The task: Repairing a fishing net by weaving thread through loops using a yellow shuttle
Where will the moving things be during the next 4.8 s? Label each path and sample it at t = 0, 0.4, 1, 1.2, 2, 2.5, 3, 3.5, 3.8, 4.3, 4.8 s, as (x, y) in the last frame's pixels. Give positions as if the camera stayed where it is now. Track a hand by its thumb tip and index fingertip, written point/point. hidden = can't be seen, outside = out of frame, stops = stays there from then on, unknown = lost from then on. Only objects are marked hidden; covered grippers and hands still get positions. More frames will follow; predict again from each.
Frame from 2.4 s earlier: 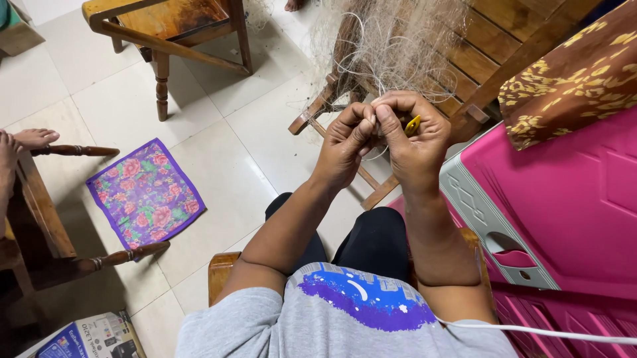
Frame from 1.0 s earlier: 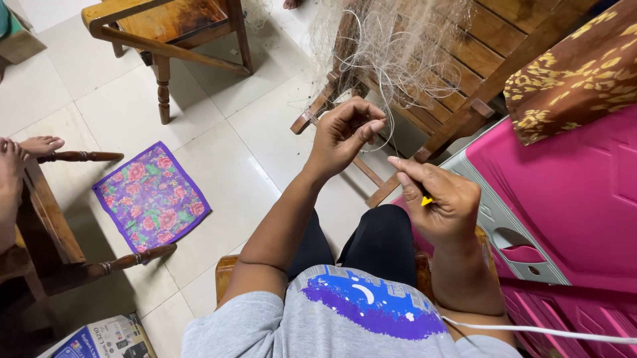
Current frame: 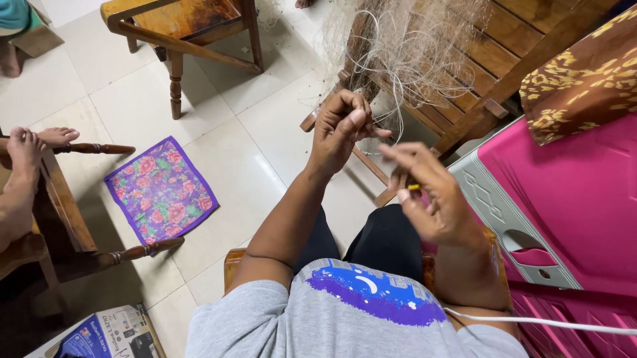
yellow netting shuttle: (412, 186) (411, 117) (405, 118) (406, 123) (502, 110) (539, 118) (631, 97) (558, 124) (524, 125) (476, 108) (452, 111)
left hand: (361, 113)/(363, 114) (361, 113)/(365, 112) (366, 118)/(374, 116) (371, 121)/(381, 118) (372, 105)/(377, 113) (366, 106)/(369, 117) (385, 113)/(384, 118) (412, 103)/(405, 108) (399, 95)/(414, 115) (395, 98)/(418, 118) (401, 102)/(416, 123)
right hand: (402, 187)/(380, 151) (410, 115)/(402, 108) (397, 112)/(395, 110) (392, 114)/(399, 107) (525, 108)/(516, 105) (557, 109)/(557, 108) outside (563, 122)/(562, 109) (530, 121)/(531, 114) (437, 105)/(438, 103) (423, 111)/(428, 106)

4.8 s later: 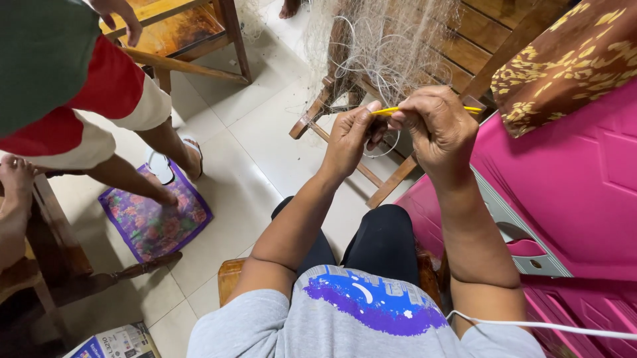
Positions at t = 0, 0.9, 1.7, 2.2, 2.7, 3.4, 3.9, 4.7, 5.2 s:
yellow netting shuttle: (423, 109) (382, 116) (431, 171) (430, 182) (636, 112) (594, 36) (607, 32) (578, 32) (575, 25)
translucent fishing net: (380, 52) (383, 52) (383, 59) (380, 51) (391, 46) (394, 44) stops
left hand: (375, 103)/(392, 123) (375, 109)/(384, 131) (371, 110)/(395, 116) (411, 120)/(422, 123) (490, 142)/(517, 127) (494, 147)/(518, 130) (492, 143)/(517, 125) (488, 144)/(511, 126) (480, 142)/(503, 123)
right hand: (395, 111)/(400, 106) (374, 117)/(381, 103) (415, 163)/(417, 143) (413, 170)/(407, 166) (570, 92)/(564, 94) (570, 60)/(560, 87) (604, 51)/(577, 63) (544, 68)/(537, 86) (544, 60)/(537, 78)

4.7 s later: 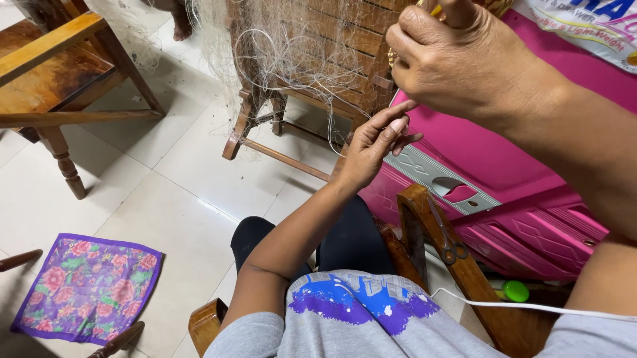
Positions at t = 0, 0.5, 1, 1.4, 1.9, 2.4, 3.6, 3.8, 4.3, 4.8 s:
yellow netting shuttle: (436, 12) (431, 7) (420, 24) (400, 61) (322, 180) (308, 201) (352, 102) (342, 110) (319, 117) (336, 122)
left hand: (401, 123)/(414, 101) (394, 123)/(406, 101) (392, 125)/(403, 104) (387, 124)/(402, 108) (352, 123)/(354, 102) (321, 119)/(328, 116) (290, 120)/(292, 121) (286, 118)/(289, 118) (288, 119)/(291, 118) (302, 119)/(303, 120)
right hand: (421, 48)/(421, 64) (418, 42)/(418, 58) (401, 63)/(406, 73) (387, 77)/(398, 87) (311, 199)/(308, 201) (302, 246)/(297, 241) (328, 99)/(325, 97) (324, 108)/(321, 105) (320, 115)/(314, 110) (327, 124)/(333, 125)

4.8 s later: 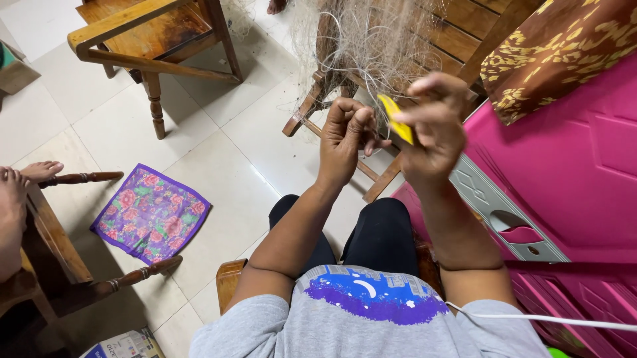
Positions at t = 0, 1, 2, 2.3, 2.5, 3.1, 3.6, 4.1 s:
yellow netting shuttle: (397, 120) (323, 175) (344, 195) (411, 191) (424, 190) (445, 184) (430, 179) (457, 156)
translucent fishing net: (366, 45) (381, 50) (379, 45) (382, 38) (378, 36) (377, 38) (372, 36) (369, 37)
left hand: (364, 110)/(365, 111) (356, 121)/(354, 102) (360, 117)/(362, 109) (380, 109)/(376, 104) (401, 124)/(394, 117) (415, 117)/(415, 103) (413, 128)/(425, 89) (377, 138)/(379, 91)
right hand: (387, 120)/(394, 122) (310, 178)/(305, 137) (333, 199)/(323, 168) (393, 174)/(390, 152) (406, 170)/(400, 160) (410, 164)/(407, 156) (396, 162)/(392, 157) (437, 131)/(432, 131)

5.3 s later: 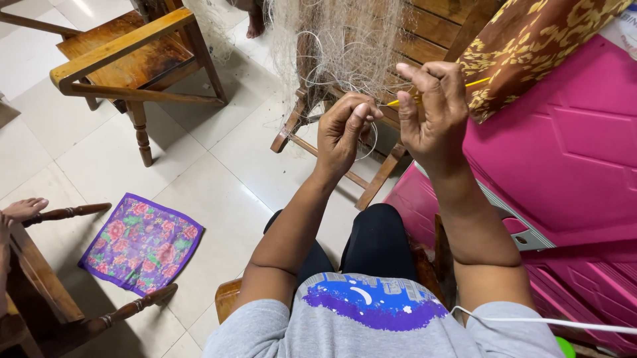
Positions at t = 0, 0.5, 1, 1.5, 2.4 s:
yellow netting shuttle: (436, 92) (404, 96) (372, 124) (452, 135) (436, 139)
left hand: (362, 106)/(380, 118) (364, 107)/(378, 110) (367, 102)/(381, 109) (355, 104)/(377, 113) (398, 157)/(388, 116)
right hand: (404, 90)/(403, 65) (392, 97)/(398, 87) (365, 162)/(356, 163) (453, 140)/(450, 132) (442, 141)/(439, 137)

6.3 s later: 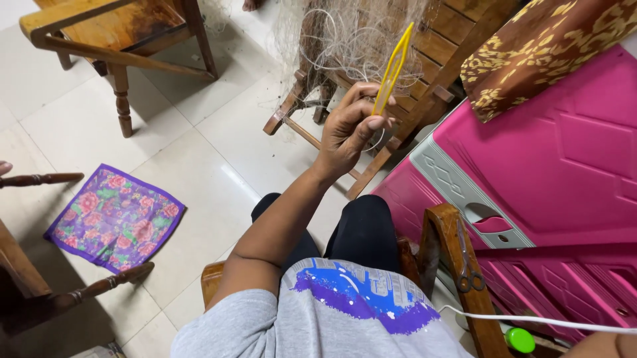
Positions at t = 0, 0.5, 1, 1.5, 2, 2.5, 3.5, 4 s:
yellow netting shuttle: (392, 72) (378, 77) (372, 77) (411, 114) (429, 135) (372, 149) (385, 105) (402, 151)
translucent fishing net: (348, 40) (356, 45) (349, 52) (353, 53) (355, 52) (352, 47) (349, 45) (347, 46)
left hand: (378, 119)/(389, 127) (372, 124)/(386, 133) (367, 123)/(380, 132) (380, 134)/(386, 130) (368, 115)/(367, 106) (360, 107)/(365, 112) (346, 102)/(348, 109) (376, 121)/(378, 124)

